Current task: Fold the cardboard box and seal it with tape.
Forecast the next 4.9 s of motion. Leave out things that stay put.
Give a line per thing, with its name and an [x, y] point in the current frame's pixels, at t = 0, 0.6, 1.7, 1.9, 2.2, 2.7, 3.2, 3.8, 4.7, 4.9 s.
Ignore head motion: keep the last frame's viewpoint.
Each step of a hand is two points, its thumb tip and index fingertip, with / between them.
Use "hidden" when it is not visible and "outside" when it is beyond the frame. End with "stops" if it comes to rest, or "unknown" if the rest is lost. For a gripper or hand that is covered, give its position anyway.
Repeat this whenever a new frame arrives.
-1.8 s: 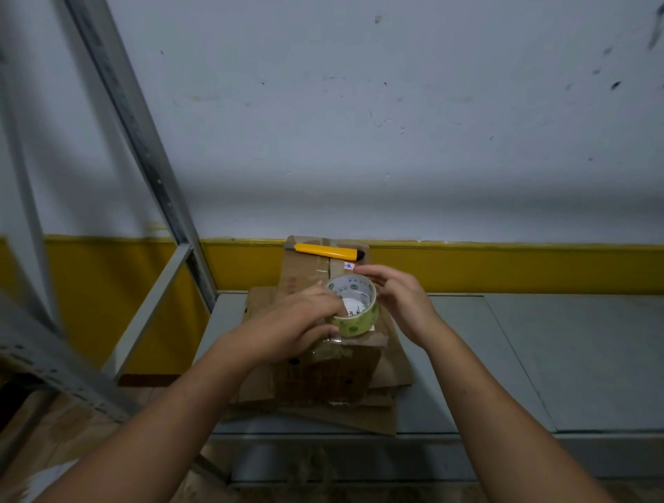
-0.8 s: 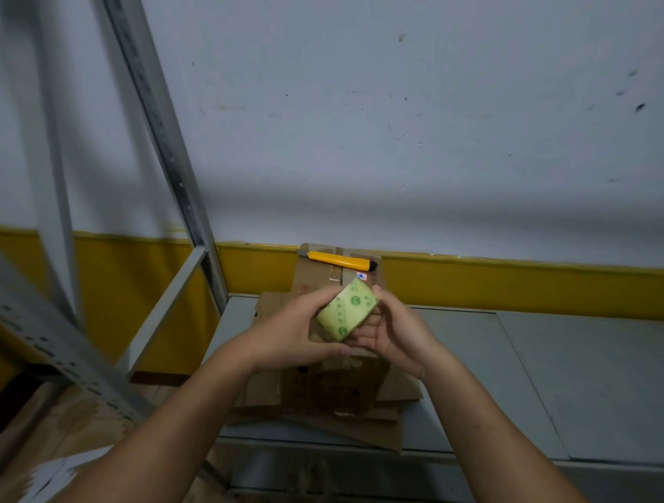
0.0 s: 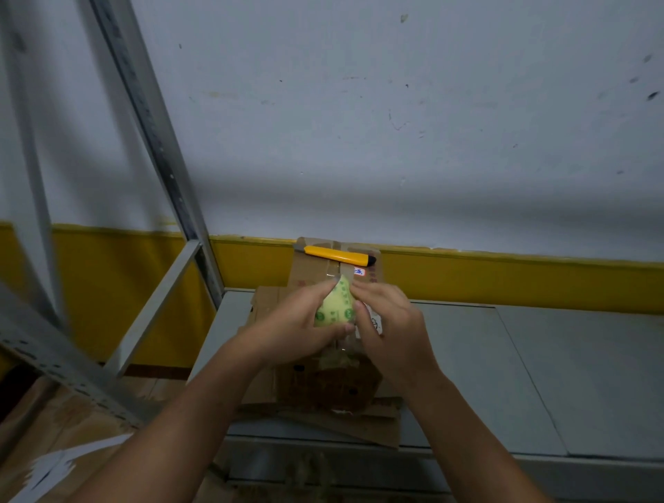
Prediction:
roll of clear tape with green print: [337, 306] [343, 304] [316, 325] [313, 324] [283, 334] [262, 340] [227, 356] [229, 353] [241, 370] [243, 366]
left hand: [354, 325]/[356, 290] [344, 321]/[345, 327] [330, 311]/[315, 333] [317, 315]/[303, 334] [311, 322]/[280, 344] [271, 316]/[247, 338] [259, 322]/[214, 330] [277, 331]/[230, 331] [276, 343]/[236, 349] [276, 336]/[238, 350]
right hand: [360, 302]/[354, 286] [369, 286]/[368, 294] [364, 297]/[362, 300] [370, 293]/[367, 304] [384, 298]/[378, 315] [381, 319]/[376, 338] [404, 331]/[395, 339] [406, 352]/[397, 358] [389, 368]/[387, 385] [385, 353]/[381, 374]

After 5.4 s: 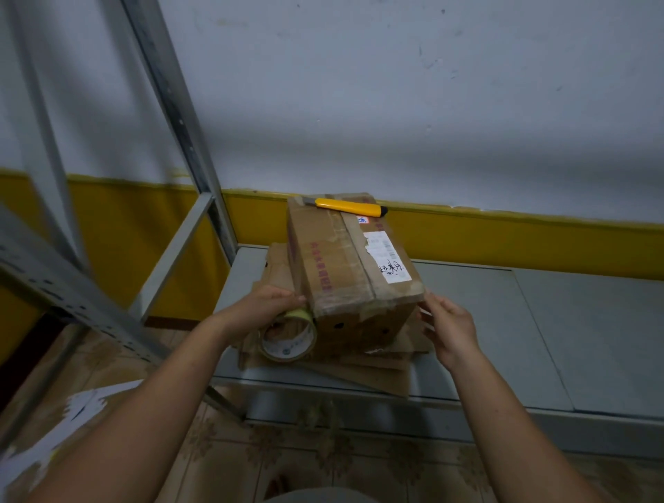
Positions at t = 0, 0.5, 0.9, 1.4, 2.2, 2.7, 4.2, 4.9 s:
roll of clear tape with green print: [287, 333] [290, 330] [271, 350] [296, 331] [286, 339] [287, 339] [279, 336] [279, 280]
yellow utility knife: [348, 206] [348, 206] [348, 206] [348, 206] [335, 196] [319, 332] [335, 368] [365, 247]
brown cardboard box with label and red print: [352, 276] [344, 268] [341, 273] [347, 260] [342, 264] stops
left hand: [310, 299]/[295, 321] [311, 298]/[297, 313] [310, 305]/[274, 333] [318, 305]/[325, 259] [307, 310]/[325, 269] [315, 313]/[327, 268] [302, 313]/[325, 269] [299, 287]/[300, 225]
right hand: [424, 290]/[418, 296] [321, 281]/[321, 263] [309, 302]/[318, 264] [331, 294]/[329, 258] [349, 201]/[355, 206] [342, 343]/[338, 353] [359, 387]/[348, 381] [372, 262]/[374, 241]

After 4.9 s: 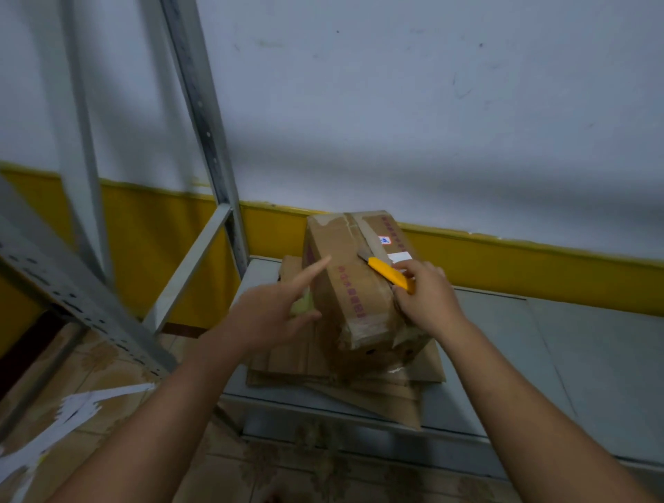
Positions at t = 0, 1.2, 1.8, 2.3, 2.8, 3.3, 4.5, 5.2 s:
roll of clear tape with green print: [302, 303] [347, 232] stops
yellow utility knife: [388, 273] [393, 277] [393, 279] [407, 282] [396, 288] stops
brown cardboard box with label and red print: [365, 290] [367, 297] [369, 300] [379, 300] stops
left hand: [321, 311]/[328, 249] [346, 336]/[345, 337] [345, 333]/[343, 344] [340, 312]/[339, 304] [359, 322]/[355, 304] [333, 327]/[347, 303] [316, 326]/[314, 319] [313, 333]/[313, 310]
right hand: [394, 287]/[395, 266] [397, 285]/[402, 270] [395, 290]/[400, 273] [405, 302]/[416, 265] [396, 326]/[409, 282] [411, 333]/[419, 295] [422, 339]/[430, 329] [428, 348]/[433, 330]

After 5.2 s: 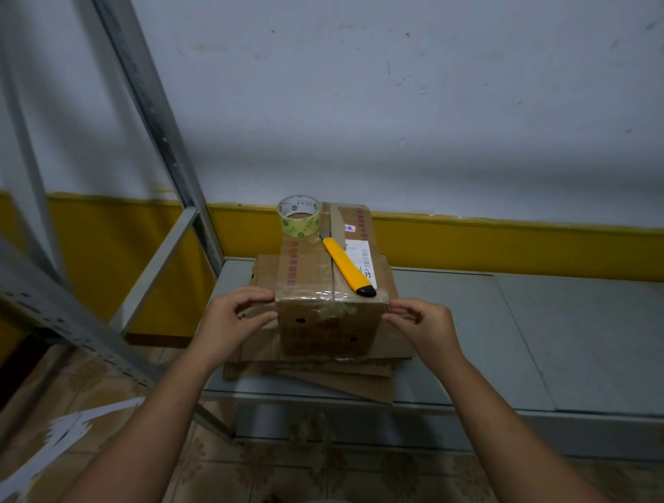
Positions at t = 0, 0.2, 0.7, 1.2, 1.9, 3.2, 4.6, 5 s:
roll of clear tape with green print: [300, 216] [300, 216] [300, 216] [300, 216] [300, 216] [224, 296] [255, 287] [260, 294]
yellow utility knife: [348, 265] [348, 265] [348, 265] [348, 265] [348, 265] [422, 299] [419, 334] [417, 331]
left hand: [274, 318]/[273, 297] [275, 316]/[273, 299] [283, 311]/[274, 300] [290, 310]/[271, 302] [294, 294]/[280, 280] [229, 312]/[231, 310] [254, 307]/[262, 306] [258, 316]/[263, 300]
right hand: [387, 322]/[390, 305] [381, 318]/[388, 308] [377, 315]/[387, 308] [375, 314]/[386, 311] [370, 307]/[388, 299] [421, 313]/[423, 333] [429, 369]/[429, 365] [421, 361]/[429, 357]

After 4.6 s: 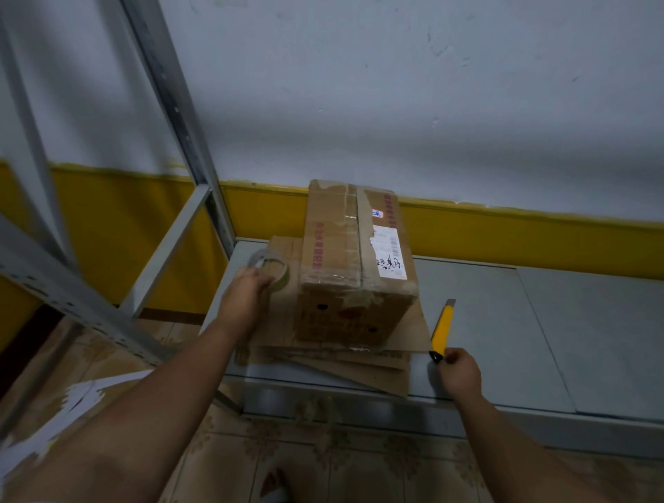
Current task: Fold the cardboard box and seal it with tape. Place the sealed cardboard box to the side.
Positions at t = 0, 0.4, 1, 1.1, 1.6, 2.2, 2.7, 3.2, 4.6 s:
yellow utility knife: [442, 331] [443, 329] [465, 337] [465, 337] [465, 337] [465, 337] hidden hidden hidden
brown cardboard box with label and red print: [355, 265] [355, 265] [356, 266] [354, 268] [363, 276] [371, 285] [442, 289] [609, 319] outside
left hand: [268, 293]/[276, 291] [271, 301]/[277, 285] [296, 240]/[307, 245] [296, 253]/[299, 253] [303, 255]/[304, 246] [291, 272]/[284, 258] [347, 261]/[349, 238] [482, 250]/[482, 238] outside
right hand: [446, 364]/[445, 359] [438, 355]/[446, 351] [417, 256]/[395, 263] [411, 260]/[390, 265] [438, 253]/[453, 259] [452, 257]/[431, 263] [533, 303]/[509, 298] outside outside

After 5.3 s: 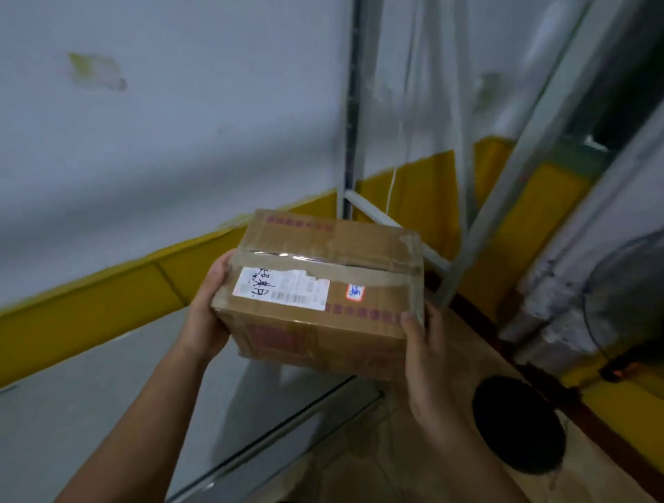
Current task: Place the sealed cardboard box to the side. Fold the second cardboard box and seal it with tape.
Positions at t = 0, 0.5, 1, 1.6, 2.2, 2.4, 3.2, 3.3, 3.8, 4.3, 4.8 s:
brown cardboard box with label and red print: [324, 292] [305, 263] [300, 236] [307, 248] [278, 239] [291, 238] [343, 256] [348, 254] [353, 252] [360, 234] [360, 234]
left hand: [224, 266]/[245, 257] [229, 276]/[224, 264] [237, 253]/[226, 245] [249, 276]/[236, 265] [192, 292]/[219, 291] [212, 307]/[217, 288] [283, 259]/[276, 246] [296, 262]/[284, 250] [310, 271]/[300, 264] [291, 244]/[271, 232] [198, 284]/[152, 264]
right hand: [406, 313]/[412, 297] [368, 251]/[359, 248] [357, 229]/[350, 235] [357, 240]/[351, 239] [369, 280]/[363, 246] [380, 239]/[367, 229] [374, 324]/[385, 304] [373, 322]/[383, 307] [373, 312]/[380, 307] [377, 243]/[378, 218] [246, 285]/[228, 234]

